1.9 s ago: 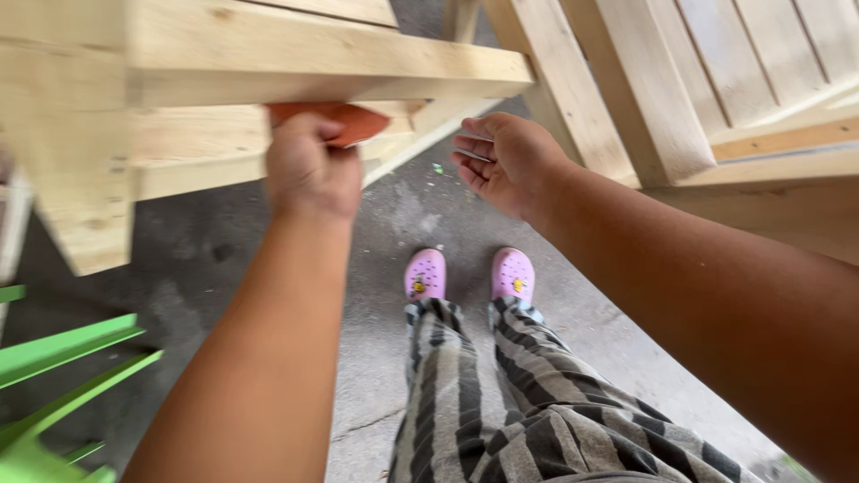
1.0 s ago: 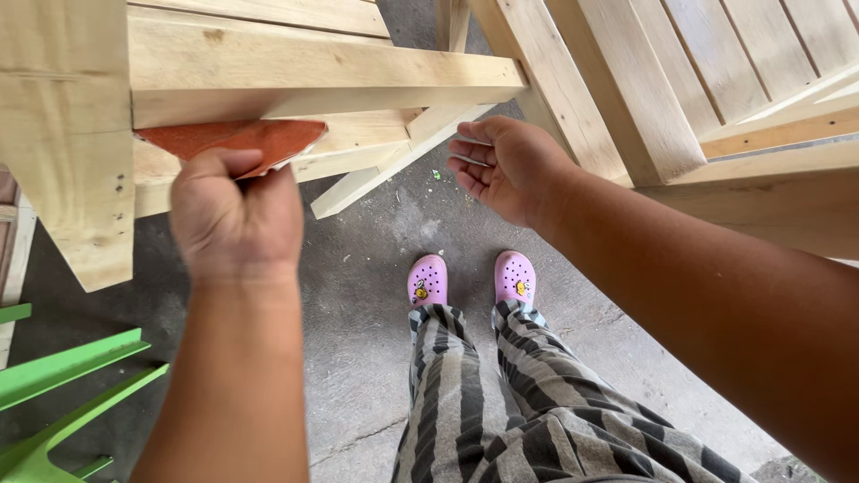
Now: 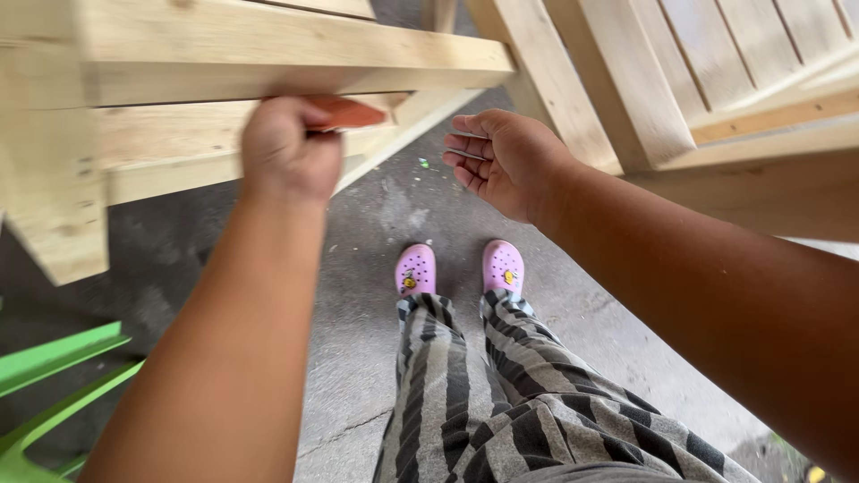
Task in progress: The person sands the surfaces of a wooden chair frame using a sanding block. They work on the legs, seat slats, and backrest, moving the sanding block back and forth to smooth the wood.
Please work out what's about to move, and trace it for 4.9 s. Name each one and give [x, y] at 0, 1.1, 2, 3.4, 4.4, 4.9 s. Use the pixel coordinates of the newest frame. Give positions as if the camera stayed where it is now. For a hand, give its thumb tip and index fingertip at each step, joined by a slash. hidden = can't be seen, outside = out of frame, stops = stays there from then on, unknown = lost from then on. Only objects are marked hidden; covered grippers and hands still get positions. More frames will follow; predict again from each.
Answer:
orange sandpaper sheet: [329, 113] [227, 107] [388, 88] [256, 95] [239, 102] [204, 22]
left hand: [315, 111]/[300, 72] [213, 104]/[198, 57] [371, 87]/[362, 63] [268, 111]/[233, 54] [231, 122]/[203, 55] [303, 53]/[306, 18]
right hand: [469, 122]/[453, 127] [442, 140]/[429, 146] [480, 111]/[464, 115] [442, 107]/[428, 114] [418, 114]/[406, 123] [424, 119]/[413, 127]

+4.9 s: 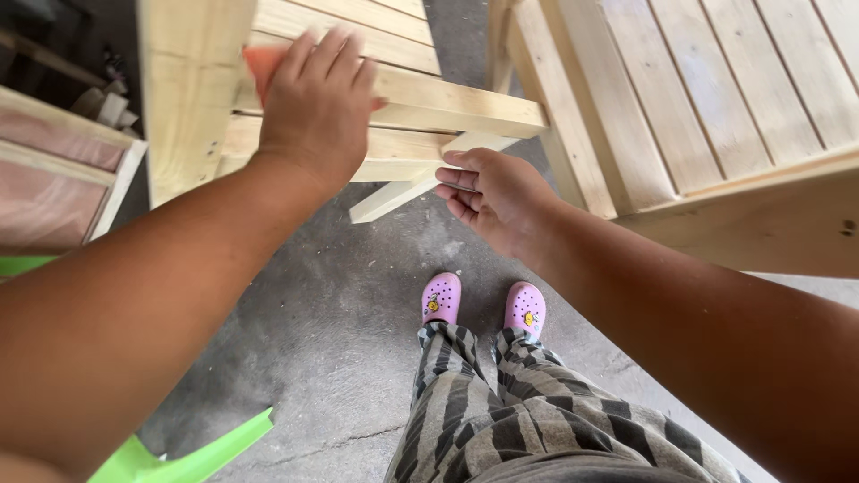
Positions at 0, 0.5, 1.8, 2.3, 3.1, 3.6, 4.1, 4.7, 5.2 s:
orange sandpaper sheet: [275, 70] [333, 50] outside [123, 45] [175, 1] [112, 193] [67, 141] outside outside
left hand: [353, 97]/[358, 67] [384, 79]/[389, 44] outside [145, 91]/[141, 41] [150, 31]/[226, 50] [117, 186]/[166, 191] [93, 134]/[170, 160] [46, 82]/[43, 8] outside
right hand: [452, 157]/[442, 162] [454, 144]/[440, 149] outside [218, 103]/[238, 139] [155, 126]/[233, 125] [151, 114]/[256, 131] [169, 85]/[215, 110] outside [314, 11]/[347, 11]

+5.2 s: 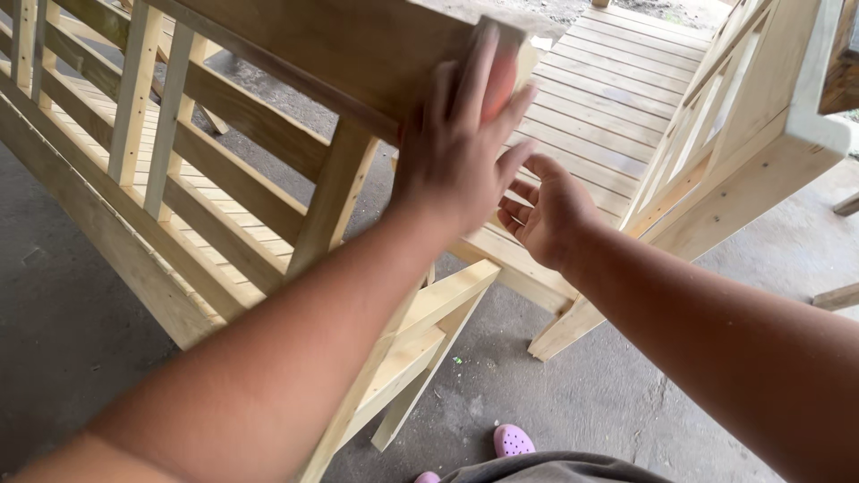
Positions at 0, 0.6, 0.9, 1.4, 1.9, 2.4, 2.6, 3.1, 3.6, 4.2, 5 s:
orange sandpaper sheet: [494, 87] [472, 154] [464, 213] [492, 176] [517, 112] [448, 266] [446, 263] [500, 146] [519, 102] [413, 290] [510, 42]
left hand: [514, 132]/[531, 72] [495, 176]/[491, 122] [493, 217]/[481, 158] [500, 178]/[470, 122] [531, 110]/[490, 47] [462, 257]/[423, 203] [463, 247]/[425, 194] [507, 149]/[473, 88] [524, 108]/[489, 42] [440, 292]/[391, 261] [531, 65]/[478, 9]
right hand: [527, 156]/[516, 159] [559, 114]/[524, 118] [561, 90]/[508, 111] [556, 92]/[511, 112] [548, 94]/[508, 125] [562, 82]/[508, 126] [555, 86]/[505, 130] [546, 91]/[502, 130] [549, 86]/[487, 131] [535, 104]/[493, 147] [522, 118]/[487, 146]

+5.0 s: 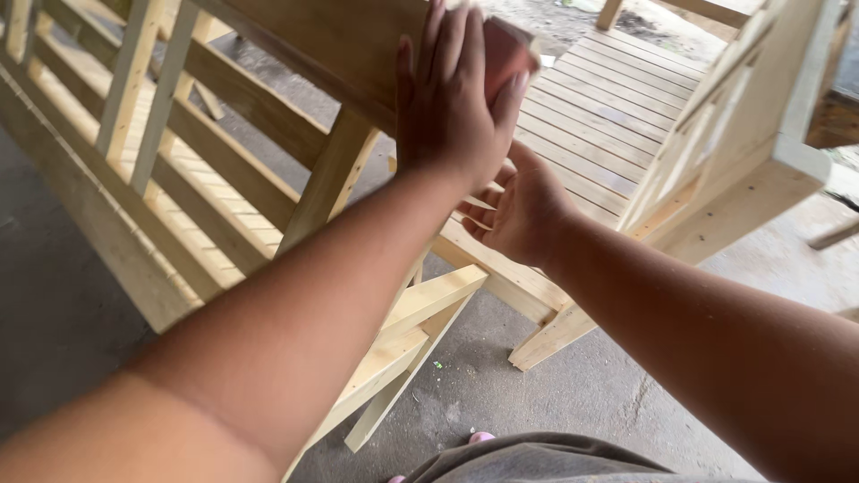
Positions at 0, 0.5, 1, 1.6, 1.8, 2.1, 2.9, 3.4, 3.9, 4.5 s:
orange sandpaper sheet: [497, 56] [465, 123] [383, 225] [400, 236] [346, 299] [469, 47] hidden hidden [460, 7] [461, 25]
left hand: [516, 83]/[467, 18] [483, 134]/[442, 63] [411, 232]/[366, 168] [412, 235]/[389, 182] [371, 289]/[343, 233] [460, 105]/[487, 48] [453, 144]/[483, 87] [484, 67]/[514, 26] [469, 61]/[486, 24] [491, 67]/[478, 52]
right hand: [505, 135]/[468, 158] [524, 132]/[479, 148] [529, 131]/[481, 149] [521, 137]/[471, 158] [521, 137]/[472, 161] [518, 136]/[472, 160] [510, 140]/[469, 171] [505, 129]/[462, 163] [509, 124]/[462, 156] [511, 116]/[472, 137]

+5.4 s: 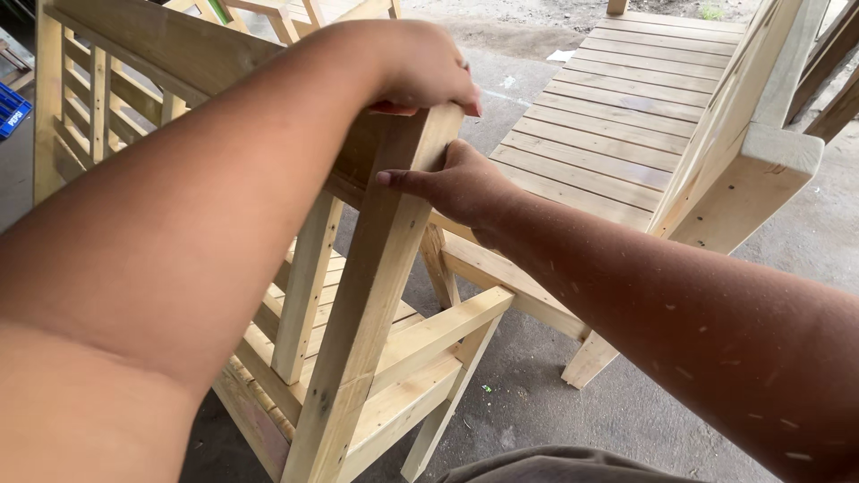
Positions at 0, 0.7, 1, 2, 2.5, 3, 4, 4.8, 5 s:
orange sandpaper sheet: [397, 107] [396, 81] [395, 70] [433, 68] [397, 56] [381, 61] [380, 94] [354, 190] [351, 96]
left hand: [469, 105]/[463, 102] [420, 107]/[417, 102] [421, 60]/[423, 69] [422, 58]/[435, 70] [399, 68]/[404, 48] [380, 76]/[382, 50] [379, 125]/[380, 92] [361, 199]/[349, 167] [353, 94]/[357, 100]
right hand: [380, 178]/[416, 170] [377, 179]/[411, 175] [378, 178]/[412, 176] [378, 190]/[404, 181] [407, 209]/[391, 198] [415, 211]/[383, 198] [425, 220]/[400, 218] [421, 229]/[394, 221] [410, 233]/[393, 230]

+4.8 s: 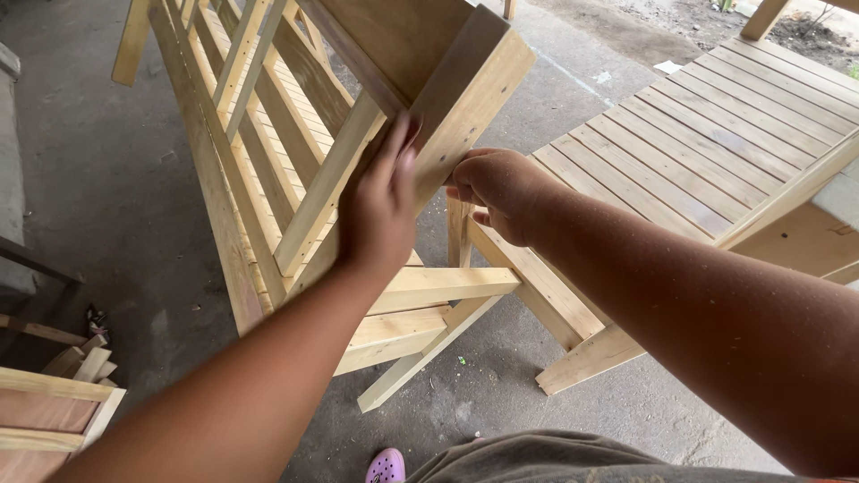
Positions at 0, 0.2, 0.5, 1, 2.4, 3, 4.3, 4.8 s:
orange sandpaper sheet: [409, 131] [439, 31] [433, 19] [303, 254] [252, 320] [278, 292] [266, 308] [255, 329]
left hand: [412, 142]/[412, 106] [441, 31]/[445, 38] [425, 13]/[435, 21] [309, 254]/[312, 231] [283, 271]/[296, 288] [308, 235]/[311, 269] [259, 301]/[285, 302] [252, 317]/[267, 335]
right hand: [462, 192]/[439, 175] [450, 192]/[435, 183] [452, 202]/[424, 187] [449, 218]/[415, 197] [349, 240]/[360, 235] [347, 194]/[359, 222] [332, 222]/[364, 257] [299, 250]/[330, 272]

